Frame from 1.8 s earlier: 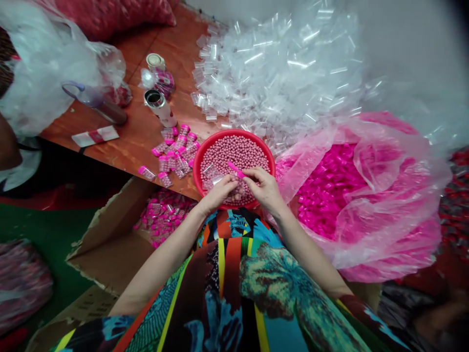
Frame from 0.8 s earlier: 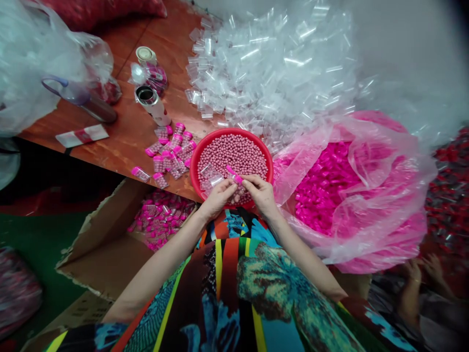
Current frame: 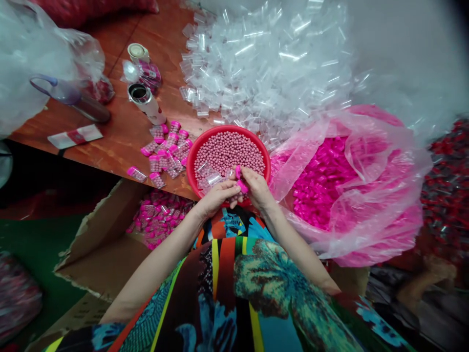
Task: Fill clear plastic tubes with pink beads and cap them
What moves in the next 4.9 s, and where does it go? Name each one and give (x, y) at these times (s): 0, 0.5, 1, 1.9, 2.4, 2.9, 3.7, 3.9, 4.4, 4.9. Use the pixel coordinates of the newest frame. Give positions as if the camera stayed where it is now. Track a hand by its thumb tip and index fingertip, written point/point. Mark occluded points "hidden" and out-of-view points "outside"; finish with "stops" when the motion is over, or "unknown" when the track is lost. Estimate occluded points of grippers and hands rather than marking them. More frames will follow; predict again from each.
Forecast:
clear tubes with pink beads: hidden hidden hidden (225, 175) (234, 178) (234, 182) (230, 170) (230, 171) (235, 174) (244, 184)
left hand: (243, 187)/(242, 194) (238, 180)/(239, 191) (242, 189)/(242, 188) (215, 170)/(219, 162) (230, 183)/(235, 175) (233, 185)/(235, 177) (231, 171)/(234, 172) (234, 172)/(233, 167) (239, 171)/(239, 168) (248, 170)/(247, 176)
right hand: (244, 170)/(233, 172) (226, 198)/(234, 174) (233, 196)/(234, 181) (234, 173)/(232, 163) (238, 174)/(240, 170) (240, 179)/(238, 176) (254, 177)/(251, 176) (255, 177)/(251, 175) (312, 186)/(306, 185) (278, 189)/(279, 188)

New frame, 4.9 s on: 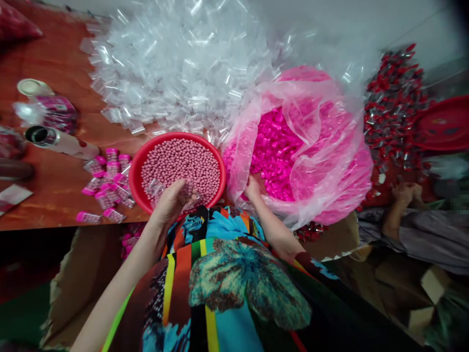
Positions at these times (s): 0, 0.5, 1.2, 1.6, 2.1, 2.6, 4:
clear tubes with pink beads: (188, 195) (193, 192) (170, 199) (171, 202) (173, 204) (173, 203) (178, 203)
pink plastic caps: hidden (253, 160) (171, 178) (168, 185) (167, 190) stops
left hand: (186, 179)/(191, 185) (190, 190)/(199, 179) (167, 191)/(180, 192) (167, 195)/(177, 196) (169, 198)/(179, 199) (168, 195)/(179, 197) (175, 196)/(181, 194)
right hand: (240, 181)/(242, 179) (252, 165)/(252, 157) (182, 183)/(178, 184) (177, 188)/(174, 186) (180, 192)/(172, 186) (178, 190)/(176, 184) (181, 189)/(180, 191)

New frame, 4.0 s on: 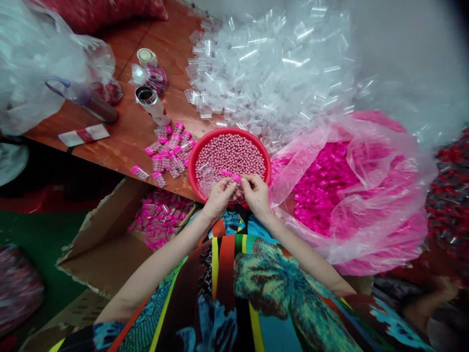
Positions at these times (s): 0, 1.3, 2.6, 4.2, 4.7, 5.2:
clear tubes with pink beads: (235, 190) (237, 194) (177, 152) hidden hidden hidden
pink plastic caps: (232, 176) (237, 182) (178, 145) hidden hidden hidden
left hand: (239, 182)/(239, 183) (240, 186)/(240, 186) (185, 155)/(180, 147) (249, 175)/(249, 171) (244, 170)/(250, 176) (243, 174)/(251, 174)
right hand: (242, 179)/(239, 180) (229, 198)/(234, 177) (229, 174)/(226, 176) unknown

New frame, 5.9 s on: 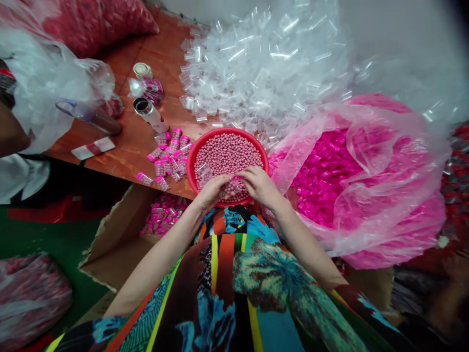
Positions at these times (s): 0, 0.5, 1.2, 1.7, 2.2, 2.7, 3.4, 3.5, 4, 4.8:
clear tubes with pink beads: (233, 187) (231, 181) (231, 184) (231, 186) (231, 186) (232, 188) (230, 191) (230, 191) (231, 193) (229, 196)
pink plastic caps: (237, 178) (240, 170) (233, 173) (230, 175) (234, 177) (232, 175) (230, 179) (231, 179) (231, 183) (230, 185)
left hand: (233, 179)/(236, 181) (227, 176)/(235, 173) (232, 181)/(233, 178) (233, 178)/(235, 178) (231, 178)/(234, 175) (235, 179)/(237, 178) (233, 180)/(233, 184) (233, 181)/(234, 183) (232, 185)/(234, 182) (232, 190)/(228, 185)
right hand: (243, 180)/(234, 176) (240, 170)/(240, 172) (237, 173)/(232, 171) (234, 175)/(229, 176) (238, 181)/(238, 167) (228, 192)/(230, 170) (224, 193)/(228, 173) (224, 193)/(228, 174) (235, 179)/(233, 177) (229, 193)/(226, 180)

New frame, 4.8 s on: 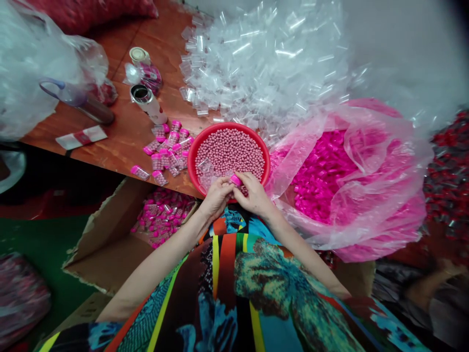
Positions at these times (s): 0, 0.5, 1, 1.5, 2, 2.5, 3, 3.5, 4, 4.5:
clear tubes with pink beads: hidden hidden hidden hidden hidden hidden (230, 163) (220, 159) (228, 158) (232, 159)
left hand: (238, 185)/(232, 180) (238, 184)/(233, 179) (233, 185)/(236, 186) (236, 182)/(234, 192) unknown
right hand: (234, 188)/(231, 174) (229, 194)/(230, 177) (224, 195)/(228, 171) (222, 197)/(227, 184) (211, 171)/(213, 167) (220, 165)/(222, 163) (235, 158)/(234, 164) (246, 157)/(243, 159) (247, 159)/(241, 157) (243, 163)/(237, 155)

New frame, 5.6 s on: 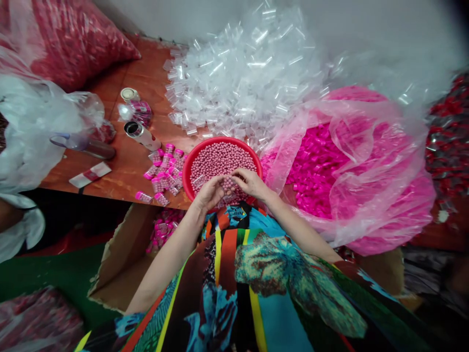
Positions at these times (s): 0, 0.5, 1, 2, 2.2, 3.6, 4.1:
clear tubes with pink beads: (227, 185) (227, 190) (236, 191) (242, 185) (244, 184) (237, 185) (238, 189)
pink plastic caps: hidden hidden hidden (287, 186) (297, 180) (240, 176) (238, 179)
left hand: (226, 177)/(233, 178) (227, 182)/(225, 179) (235, 180)/(232, 175) (242, 178)/(241, 174) (246, 180)/(245, 175) (240, 180)/(238, 175) (240, 182)/(238, 177)
right hand: (233, 178)/(230, 178) (295, 170)/(289, 171) unknown

